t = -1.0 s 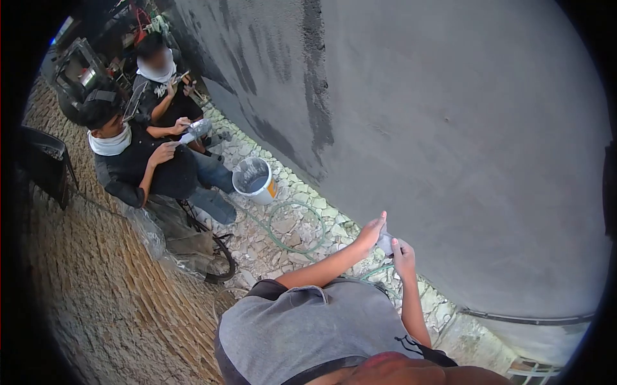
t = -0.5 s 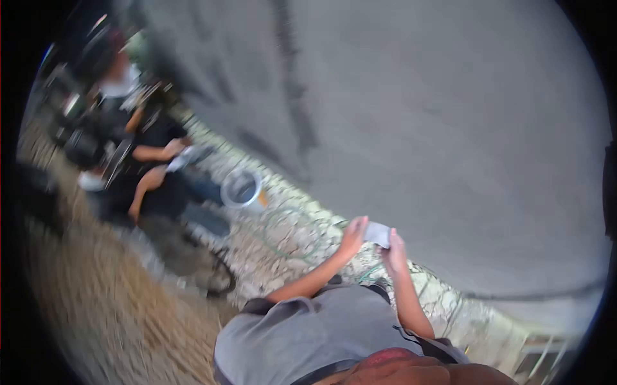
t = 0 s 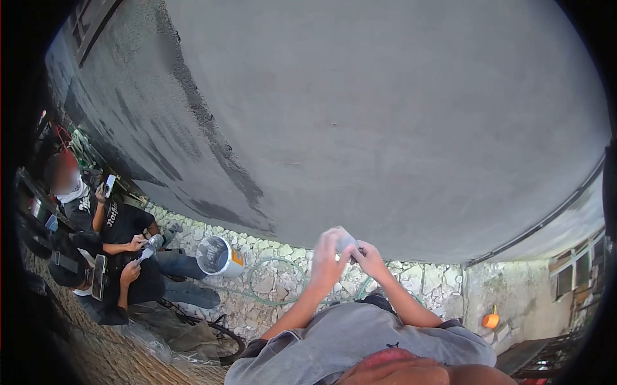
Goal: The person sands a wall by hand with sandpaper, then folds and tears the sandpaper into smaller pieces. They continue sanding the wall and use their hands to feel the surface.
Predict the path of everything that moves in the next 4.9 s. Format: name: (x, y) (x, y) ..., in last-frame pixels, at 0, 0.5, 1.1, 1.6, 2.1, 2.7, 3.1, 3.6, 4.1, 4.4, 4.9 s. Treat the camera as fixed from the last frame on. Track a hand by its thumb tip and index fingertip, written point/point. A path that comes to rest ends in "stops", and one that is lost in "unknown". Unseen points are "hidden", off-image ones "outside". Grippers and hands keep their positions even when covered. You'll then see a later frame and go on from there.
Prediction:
folded gray-brown sandpaper piece: (344, 241) (362, 236) (344, 128) (378, 21) (406, 25) (407, 7) (404, 8) (399, 22) (399, 11) (391, 38) (368, 159)
small gray sandpaper piece: (356, 253) (396, 236) (445, 211) (520, 178) stops
left hand: (345, 244)/(334, 230) (373, 232)/(368, 216) (352, 120)/(327, 98) (418, 62)/(374, 24) (438, 73)/(391, 25) (442, 46)/(385, 2) (437, 49)/(392, 8) (425, 48)/(383, 16) (428, 40)/(380, 5) (423, 69)/(382, 35) (398, 167)/(369, 158)
right hand: (350, 246)/(348, 254) (365, 248)/(366, 234) (441, 215)/(437, 209) (530, 171)/(524, 185) (530, 171)/(523, 182) (534, 166)/(524, 179) stops

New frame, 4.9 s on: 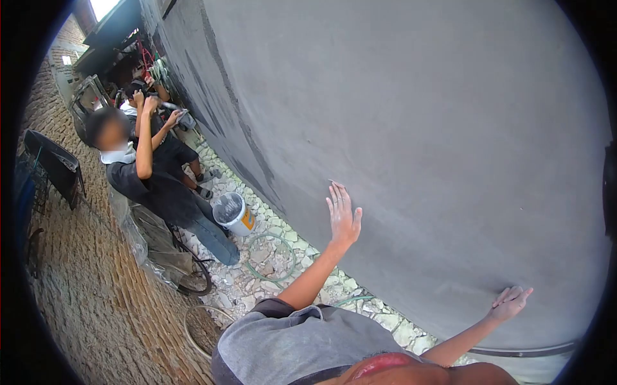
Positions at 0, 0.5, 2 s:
folded gray-brown sandpaper piece: (336, 187) (301, 141) (331, 165)
small gray sandpaper piece: (510, 294) (508, 295) (562, 345)
left hand: (364, 208)/(340, 186) (328, 156)/(301, 139) (343, 179)/(323, 158)

